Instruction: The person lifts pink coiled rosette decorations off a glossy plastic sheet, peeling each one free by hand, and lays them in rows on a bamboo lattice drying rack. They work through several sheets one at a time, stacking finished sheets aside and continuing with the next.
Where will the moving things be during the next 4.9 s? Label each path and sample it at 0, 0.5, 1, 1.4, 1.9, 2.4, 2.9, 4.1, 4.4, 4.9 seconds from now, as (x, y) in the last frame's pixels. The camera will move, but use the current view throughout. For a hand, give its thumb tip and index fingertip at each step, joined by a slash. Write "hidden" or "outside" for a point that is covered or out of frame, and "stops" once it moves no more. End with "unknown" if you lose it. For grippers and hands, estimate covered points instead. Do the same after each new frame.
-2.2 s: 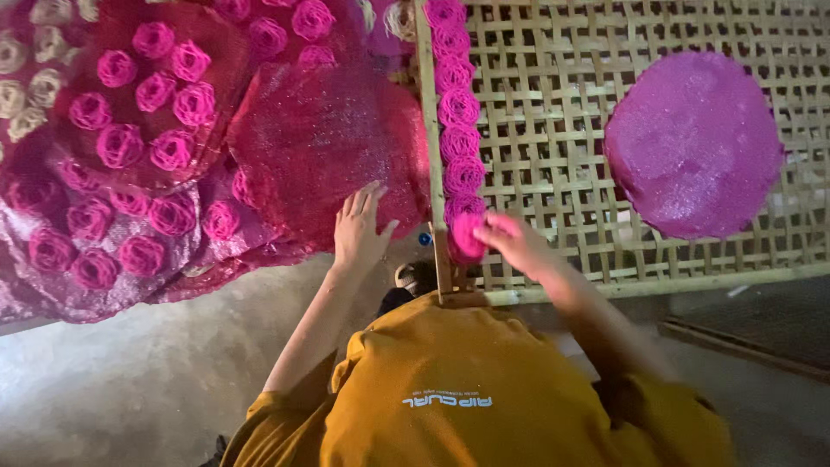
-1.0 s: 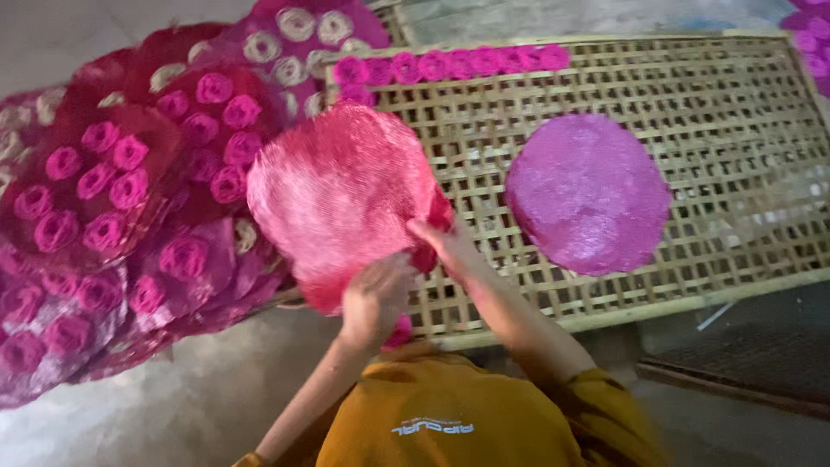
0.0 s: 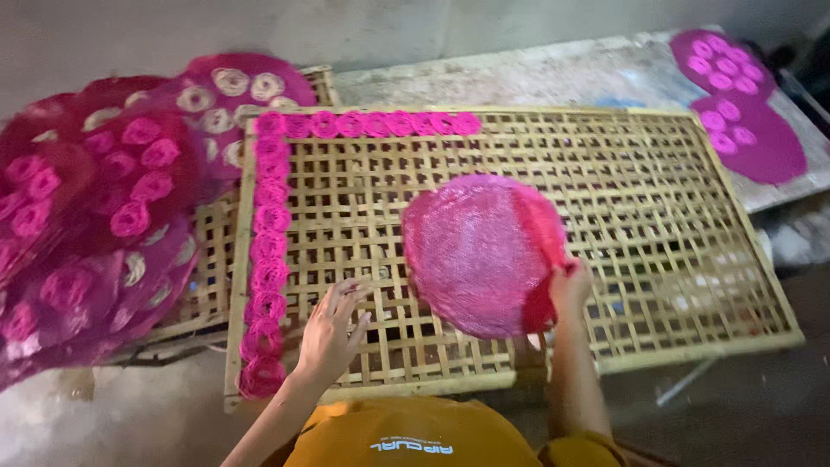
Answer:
red glossy plastic sheet: (484, 258) (504, 210) stops
red glossy plastic sheet: (32, 208) (32, 208) (32, 208) (19, 205) (138, 234) (132, 242) stops
pink coiled rosette: (43, 183) (43, 183) (43, 183) (1, 153) (144, 178) (168, 184) (164, 158) (319, 149) (306, 147) (306, 147)
pink coiled rosette: (31, 217) (31, 217) (31, 217) (7, 167) (168, 203) (186, 208) (186, 208) (197, 216) (265, 199) (327, 174)
pink coiled rosette: outside outside outside outside (98, 221) (107, 222) stops
pink coiled rosette: outside outside outside (10, 196) (159, 240) (171, 249) stops
pink coiled rosette: outside outside outside outside (58, 267) (142, 286) stops
pink coiled rosette: outside outside outside outside (84, 274) (91, 284) stops
pink coiled rosette: outside outside outside outside (10, 233) (63, 246) stops
pink coiled rosette: (22, 169) (22, 169) (22, 169) outside (85, 200) (97, 209) stops
left hand: (367, 317)/(367, 291) (242, 286)/(238, 269) (94, 220)/(72, 205) (70, 212)/(74, 215) (223, 277)/(224, 264) (161, 185)/(148, 188) (176, 157)/(164, 151) (204, 210)/(197, 207) (262, 203)/(255, 182) (172, 232)/(147, 212)
right hand: (554, 258)/(563, 256) (592, 208)/(606, 205) (330, 259)/(332, 245) (360, 272)/(360, 265) (347, 259)/(347, 254) (337, 279)/(336, 275) (267, 202)/(264, 201) (325, 138)/(333, 122) (280, 185)/(272, 199) (341, 165)/(336, 162)

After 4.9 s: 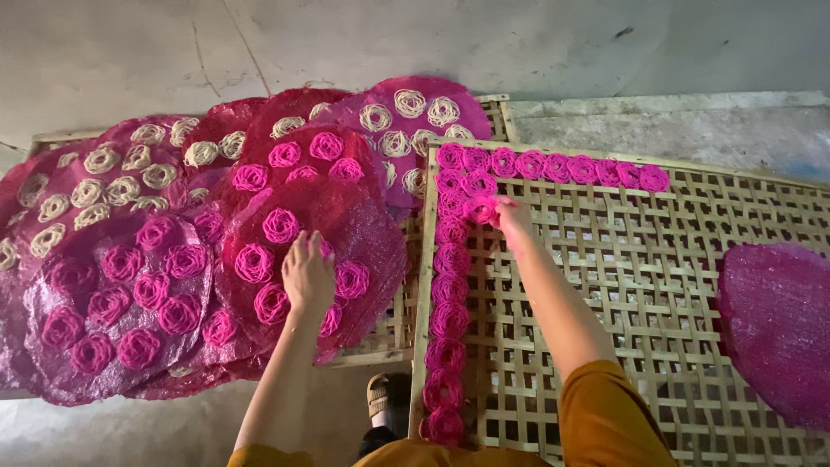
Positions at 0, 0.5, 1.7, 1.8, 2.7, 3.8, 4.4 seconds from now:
pink coiled rosette: (318, 253) (327, 251) (483, 233) stops
pink coiled rosette: (350, 279) (350, 279) (350, 279) (351, 278) (479, 260) stops
pink coiled rosette: (326, 318) (326, 318) (326, 318) (326, 318) (326, 318) (479, 291) (477, 286)
left hand: (331, 250)/(311, 227) (335, 251)/(327, 251) (347, 274)/(335, 260) (343, 271)/(331, 264) (327, 315)/(323, 285) (313, 294)/(293, 276) (273, 281)/(267, 280)
right hand: (494, 200)/(487, 195) (473, 210)/(477, 204) (482, 223)/(495, 202) (478, 230)/(486, 213) (484, 250)/(479, 238) (483, 284)/(475, 276) (477, 283)/(488, 267)

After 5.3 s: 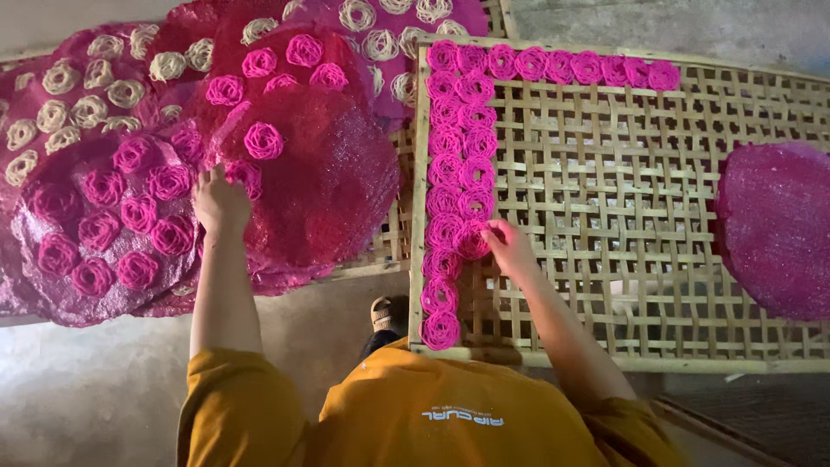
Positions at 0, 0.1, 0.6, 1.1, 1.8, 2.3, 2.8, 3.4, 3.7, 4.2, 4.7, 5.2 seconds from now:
red glossy plastic sheet: (306, 178) (306, 178) (306, 178) (306, 178) (306, 178) (306, 178) (306, 178) (199, 152) (107, 215) (733, 136) (795, 213) (773, 219)
pink coiled rosette: (241, 180) (241, 180) (337, 187) (479, 269) (470, 271) stops
pink coiled rosette: (263, 141) (263, 141) (263, 141) (263, 141) (263, 141) (415, 185) (467, 308) (465, 300) stops
left hand: (238, 180)/(215, 159) (239, 183)/(216, 165) (331, 191)/(326, 181) (365, 198)/(368, 188) (261, 141)/(245, 143) (423, 189)/(420, 177) (364, 230)/(344, 195) (176, 212)/(189, 211) (62, 205)/(67, 202) (524, 268)/(529, 228) (355, 222)/(343, 202) (313, 211)/(305, 201)
right hand: (484, 234)/(484, 235) (482, 233)/(487, 226) (451, 230)/(441, 226) (490, 262)/(479, 257) (493, 263)/(508, 245) (476, 216)/(462, 211) (477, 303)/(471, 294) (506, 277)/(511, 266) (498, 251)/(495, 231) (719, 193)/(724, 178) (814, 229)/(816, 231) (596, 234)/(624, 219)

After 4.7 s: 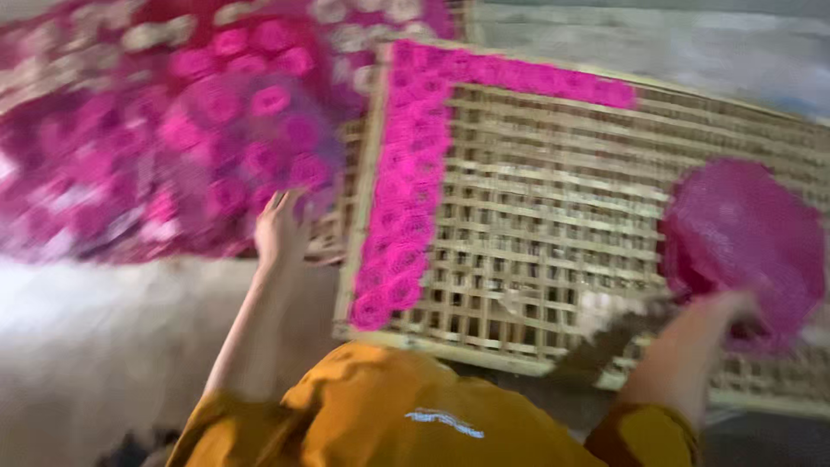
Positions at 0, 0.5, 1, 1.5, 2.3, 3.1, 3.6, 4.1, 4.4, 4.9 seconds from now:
red glossy plastic sheet: (743, 253) (722, 254) stops
pink coiled rosette: (268, 201) (268, 201) (370, 253) (409, 332) (401, 327) stops
pink coiled rosette: (309, 173) (309, 173) (309, 173) (309, 173) (322, 175) (480, 95) (469, 97) stops
pink coiled rosette: (300, 131) (300, 131) (300, 131) (300, 131) (300, 131) (306, 135) (310, 137) (426, 129) (476, 119) (473, 113)
left hand: (310, 207)/(301, 186) (279, 194)/(273, 184) (371, 259)/(374, 244) (360, 294)/(368, 276) (317, 176)/(306, 164) (326, 133)/(311, 102) (307, 132)/(301, 121) (395, 135)/(396, 120) (287, 110)/(268, 89) (276, 98)/(265, 100)
right hand: (762, 272)/(767, 275) (549, 251)/(576, 239) (400, 231)/(384, 234) (426, 329)/(423, 316) (435, 274)/(435, 260) (474, 88)/(472, 90) (470, 94)/(485, 81) (441, 112)/(424, 122) (483, 110)/(476, 99) (472, 119)/(478, 98)

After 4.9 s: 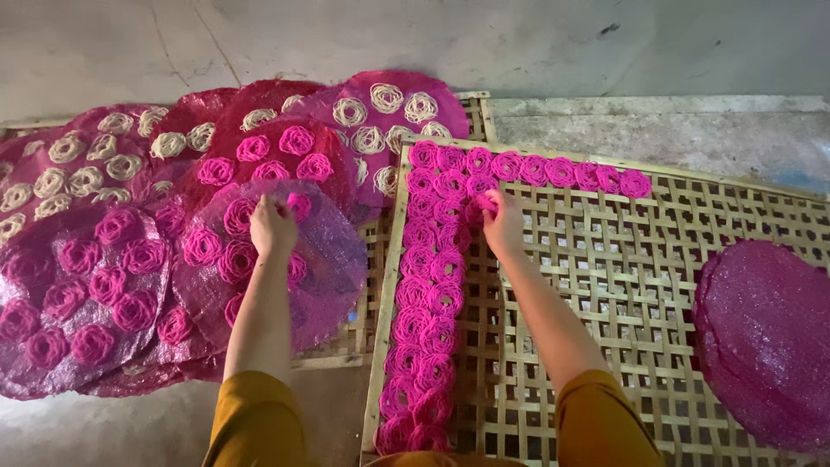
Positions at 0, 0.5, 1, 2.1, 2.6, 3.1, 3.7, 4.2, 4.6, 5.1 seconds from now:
pink coiled rosette: (297, 206) (421, 244) (486, 239) (490, 229) stops
pink coiled rosette: (293, 269) (293, 269) (293, 269) (492, 257) stops
pink coiled rosette: (237, 311) (237, 311) (237, 311) (237, 311) (256, 302) (487, 299) (487, 281) stops
pink coiled rosette: (201, 245) (201, 245) (201, 245) (201, 245) (201, 245) (201, 245) (201, 245) (201, 245) (197, 235) (205, 229)
left hand: (289, 199)/(278, 201) (404, 245)/(403, 225) (296, 263)/(292, 238) (264, 300)/(237, 280) (256, 291)/(248, 299) (428, 355)/(423, 317) (321, 292)/(302, 271) (244, 236)/(238, 226) (243, 241)/(236, 224) (246, 232)/(244, 227)
right hand: (481, 207)/(487, 188) (440, 221)/(424, 224) (482, 228)/(481, 219) (493, 254)/(486, 239) (475, 260)/(487, 237) (484, 295)/(474, 291) (475, 285)/(486, 263) (433, 313)/(434, 297) (393, 326)/(389, 317) (404, 341)/(399, 333)

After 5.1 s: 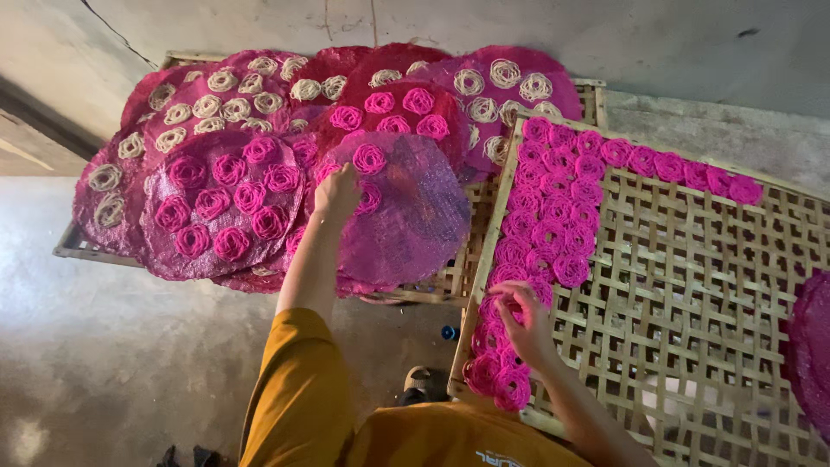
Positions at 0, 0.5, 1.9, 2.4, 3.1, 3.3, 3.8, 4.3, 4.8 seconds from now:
purple translucent plastic sheet: (392, 208) (411, 228) (426, 258) (461, 257) (472, 258) (470, 257) (508, 266) (540, 290) (453, 275)
pink coiled rosette: (328, 171) (378, 208) (565, 306) (567, 309) stops
pink coiled rosette: (368, 160) (377, 193) (406, 263) (460, 255) (573, 354) (571, 342) (572, 352) stops
pink coiled rosette: (366, 197) (396, 230) (414, 306) (432, 305) (458, 309) (458, 305) (502, 333) (557, 370) (549, 377)
left hand: (358, 182)/(356, 178) (393, 223)/(387, 216) (380, 259)/(378, 259) (433, 258)/(431, 258) (420, 250)/(435, 236) (417, 248)/(431, 232) (467, 272)/(478, 257) (510, 310)/(512, 303) (401, 272)/(404, 254)
right hand: (495, 302)/(491, 294) (476, 300)/(469, 291) (571, 312)/(583, 291) (550, 295)/(561, 280) (581, 341)/(572, 332) (563, 342)/(567, 331) (518, 340)/(517, 319) (553, 356)/(548, 346) (550, 378)/(551, 365)

